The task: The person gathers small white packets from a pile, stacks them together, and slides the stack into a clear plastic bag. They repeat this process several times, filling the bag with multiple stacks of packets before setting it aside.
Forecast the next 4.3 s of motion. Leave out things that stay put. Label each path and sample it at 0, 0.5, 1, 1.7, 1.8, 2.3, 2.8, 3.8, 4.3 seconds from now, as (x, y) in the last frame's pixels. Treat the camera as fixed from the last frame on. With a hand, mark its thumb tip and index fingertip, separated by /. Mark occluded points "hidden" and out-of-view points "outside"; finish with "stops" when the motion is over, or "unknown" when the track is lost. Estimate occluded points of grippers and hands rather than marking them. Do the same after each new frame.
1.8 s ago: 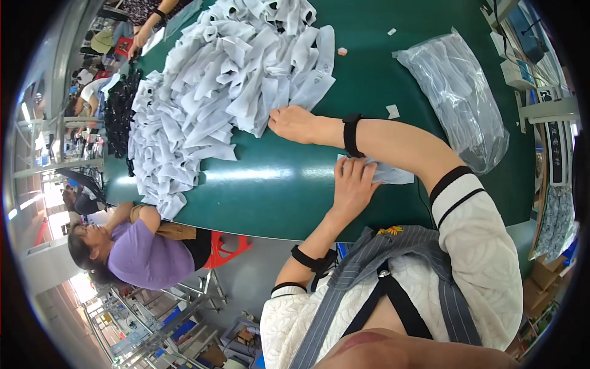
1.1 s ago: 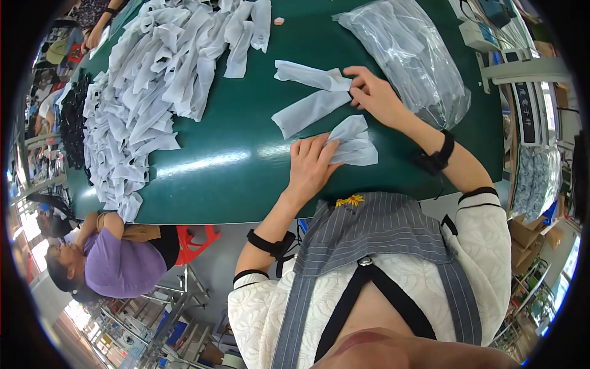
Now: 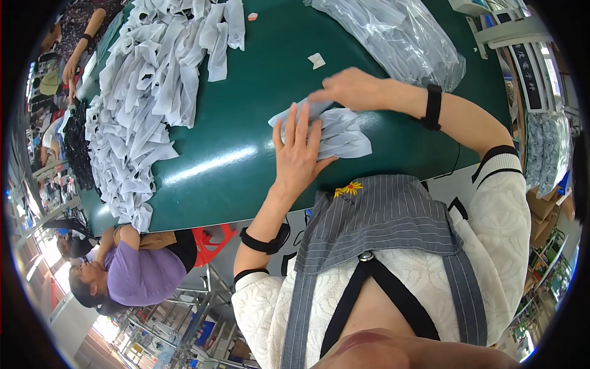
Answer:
clear plastic bag of packets: (396, 37) (396, 37) (396, 37) (367, 31) (370, 27) (387, 30) (403, 40) stops
stack of white packets: (334, 136) (330, 103) (313, 107) (412, 97) (392, 68) hidden hidden hidden hidden
stack of white packets: hidden hidden hidden hidden hidden hidden hidden (345, 99) (331, 155)
white packet: hidden hidden hidden hidden hidden hidden hidden (279, 109) (260, 109)
white packet: hidden hidden hidden hidden hidden hidden (257, 35) (231, 108) (231, 108)
left hand: (332, 155)/(319, 118) (340, 131)/(313, 101) (290, 109)/(286, 91) (405, 74)/(409, 62) (411, 78)/(414, 73) (427, 76)/(424, 69) (259, 38)/(241, 32) (336, 116)/(320, 92) (324, 165)/(320, 156)
right hand: (337, 94)/(315, 88) (345, 152)/(346, 115) (332, 139)/(324, 94) (409, 125)/(424, 92) (391, 103)/(402, 71) (417, 65)/(432, 41) (448, 99)/(441, 87) (356, 81)/(357, 81) (255, 118)/(252, 109)

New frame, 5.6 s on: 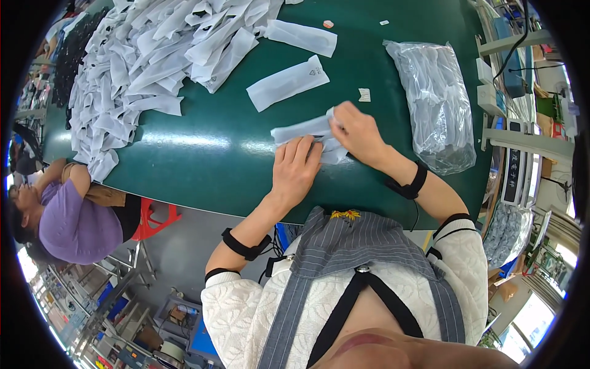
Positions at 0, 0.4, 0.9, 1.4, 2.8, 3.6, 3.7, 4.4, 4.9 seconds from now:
clear plastic bag of packets: (435, 103) (435, 103) (435, 103) (435, 103) (435, 103) (435, 103) (445, 97) (440, 95) (437, 95)
stack of white packets: (324, 150) (323, 145) (326, 141) (322, 132) (331, 142) (417, 145) (410, 145) (405, 105) hidden
white packet: (288, 83) (288, 83) (331, 76) hidden hidden hidden hidden hidden hidden
left hand: (318, 165)/(320, 146) (319, 161)/(315, 137) (323, 161)/(314, 133) (320, 159)/(312, 130) (339, 187)/(339, 162) (404, 124)/(418, 113) (401, 124)/(416, 115) (412, 146)/(441, 151) (401, 149)/(430, 150)
right hand: (332, 123)/(338, 120) (315, 114)/(322, 100) (350, 63)/(351, 72) (315, 50)/(324, 42) (334, 169)/(352, 126) (407, 168)/(440, 145) (400, 169)/(423, 134) (383, 113)/(401, 92) (392, 145)/(403, 140)

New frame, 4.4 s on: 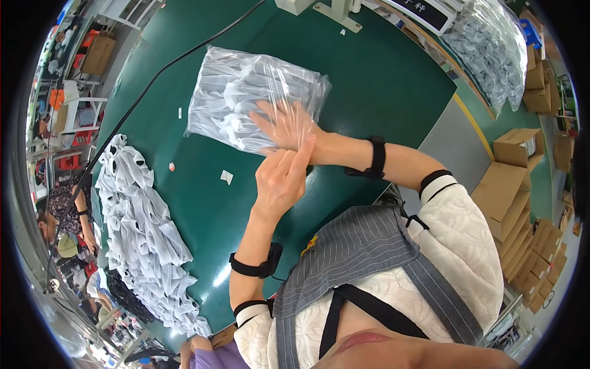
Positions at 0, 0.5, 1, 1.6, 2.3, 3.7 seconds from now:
clear plastic bag of packets: (256, 100) (255, 104) (257, 97) (249, 105) (259, 112) (240, 121)
left hand: (297, 158)/(310, 133) (300, 163)/(311, 138) (290, 131)/(286, 99) (331, 111)/(331, 109) (300, 170)/(303, 172) (274, 76)/(262, 65)
right hand: (272, 148)/(259, 117) (304, 155)/(303, 142) (301, 144)/(299, 135) (315, 131)/(310, 123) (308, 153)/(298, 158) (288, 138)/(286, 142)

